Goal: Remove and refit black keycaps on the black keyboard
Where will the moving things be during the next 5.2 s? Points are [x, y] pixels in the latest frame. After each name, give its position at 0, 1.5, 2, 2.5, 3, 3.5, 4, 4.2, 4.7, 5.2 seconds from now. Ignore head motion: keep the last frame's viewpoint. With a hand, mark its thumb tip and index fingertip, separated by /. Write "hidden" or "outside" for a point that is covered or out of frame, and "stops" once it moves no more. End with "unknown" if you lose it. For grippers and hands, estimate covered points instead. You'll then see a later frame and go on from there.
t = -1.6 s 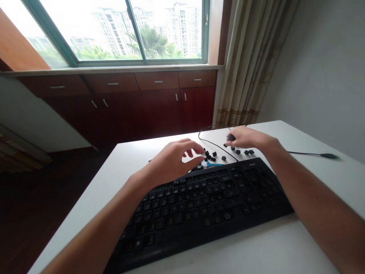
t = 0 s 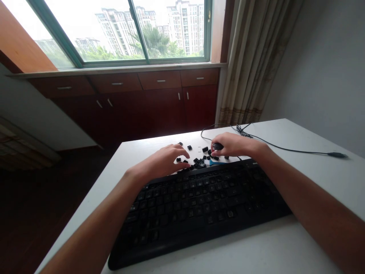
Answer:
black-handled screwdriver: [217, 146] [210, 138] [212, 137] [210, 141] [234, 151] [255, 181] [254, 183] [254, 184] [256, 183] [257, 181]
black keycap: hidden [192, 144] [192, 142] [194, 145] [215, 155] [235, 181] stops
left hand: [190, 165]/[190, 160] [193, 149]/[197, 140] [193, 149]/[197, 139] [194, 151]/[196, 140] [201, 158]/[201, 150] [208, 178]/[210, 177] [212, 181]/[214, 180] [213, 181]/[214, 181] [214, 182]/[216, 182] [229, 186]/[236, 180]
right hand: [212, 155]/[213, 152] [195, 148]/[196, 153] [198, 146]/[199, 152] [200, 150]/[195, 145] [220, 160]/[215, 155] [242, 186]/[241, 185] [240, 186]/[241, 187] [239, 187]/[241, 187] [241, 187]/[243, 187] [243, 187]/[238, 185]

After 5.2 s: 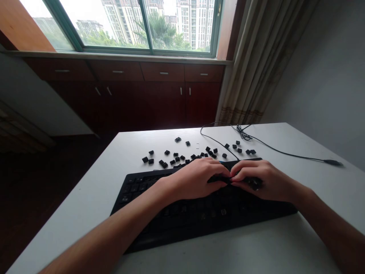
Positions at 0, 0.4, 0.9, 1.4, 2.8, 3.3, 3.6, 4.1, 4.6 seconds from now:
black-handled screwdriver: [253, 182] [252, 183] [281, 163] [240, 162] [245, 166] [270, 150] [246, 166] [253, 161] [254, 161]
left hand: [225, 185]/[233, 179] [227, 185]/[232, 182] [228, 182]/[230, 175] [204, 183]/[196, 181] [194, 160]/[200, 157] [194, 162]/[199, 158] [194, 161]/[200, 158] [193, 161]/[198, 159] [190, 160]/[195, 157]
right hand: [239, 186]/[234, 185] [238, 186]/[235, 186] [253, 158]/[266, 172] [218, 158]/[235, 179] [223, 159]/[234, 184] [249, 138]/[257, 170] [228, 157]/[240, 185] [230, 152]/[240, 179] [232, 152]/[243, 179]

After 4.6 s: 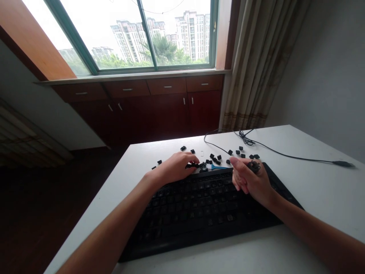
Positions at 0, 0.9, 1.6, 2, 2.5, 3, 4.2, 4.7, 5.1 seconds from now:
black-handled screwdriver: [253, 167] [252, 167] [243, 171] [244, 172] [251, 164] [236, 190] [244, 173] [235, 176] [234, 175]
black keycap: [196, 165] [199, 155] [202, 161] [199, 154] [202, 152] hidden [222, 167] [218, 175] [218, 175]
left hand: [196, 168]/[200, 165] [195, 155]/[199, 151] [200, 158]/[204, 155] [195, 153]/[201, 149] [201, 155]/[203, 150] [206, 167]/[205, 166] [222, 167]/[221, 166] [216, 175]/[219, 176] [214, 175]/[218, 175]
right hand: [232, 159]/[246, 184] [229, 160]/[229, 167] [220, 171]/[218, 164] [222, 170]/[217, 162] [227, 167]/[222, 159] [229, 190]/[217, 188] [227, 173]/[222, 166] [223, 177]/[218, 174] [222, 176]/[218, 173]

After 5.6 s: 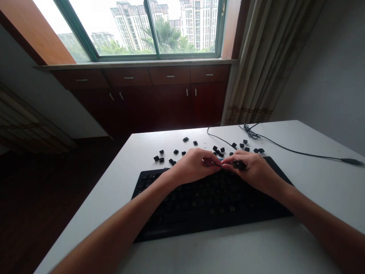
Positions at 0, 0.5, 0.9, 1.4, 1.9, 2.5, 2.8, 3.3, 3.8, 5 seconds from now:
black-handled screwdriver: [239, 165] [238, 166] [238, 165] [238, 165] [248, 155] [240, 168] [238, 168] [239, 168] stops
right hand: [225, 166]/[221, 164] [226, 169]/[223, 167] [225, 168]/[222, 165] [225, 169]/[222, 166] [230, 155]/[227, 156] [230, 168]/[222, 163] [231, 169]/[224, 166] [230, 169]/[222, 166] stops

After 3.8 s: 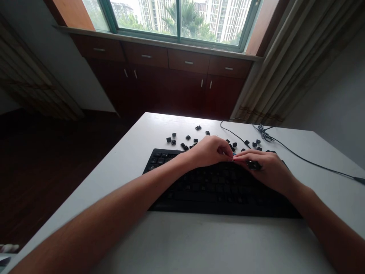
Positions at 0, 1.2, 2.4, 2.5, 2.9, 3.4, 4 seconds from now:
black-handled screwdriver: [254, 164] [255, 165] [270, 130] [270, 131] [248, 138] [265, 129] [267, 170]
left hand: [233, 160]/[233, 159] [234, 160]/[233, 157] [230, 140]/[227, 140] [228, 138]/[225, 138] [228, 137]/[225, 138] [230, 141]/[227, 142] [233, 147]/[229, 147]
right hand: [243, 165]/[235, 162] [243, 164]/[234, 161] [243, 122]/[260, 146] [241, 122]/[256, 147] [232, 128]/[245, 148] [241, 126]/[253, 149] [247, 171]/[242, 165]

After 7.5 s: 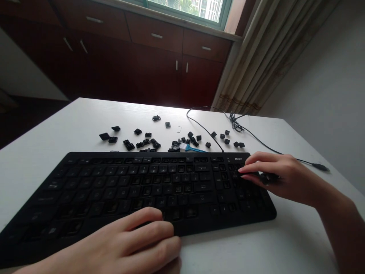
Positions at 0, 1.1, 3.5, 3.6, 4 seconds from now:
black-handled screwdriver: [268, 178] [259, 178] [265, 186] stops
right hand: [251, 180]/[242, 175] [244, 181]/[233, 175] [248, 190]/[236, 183] stops

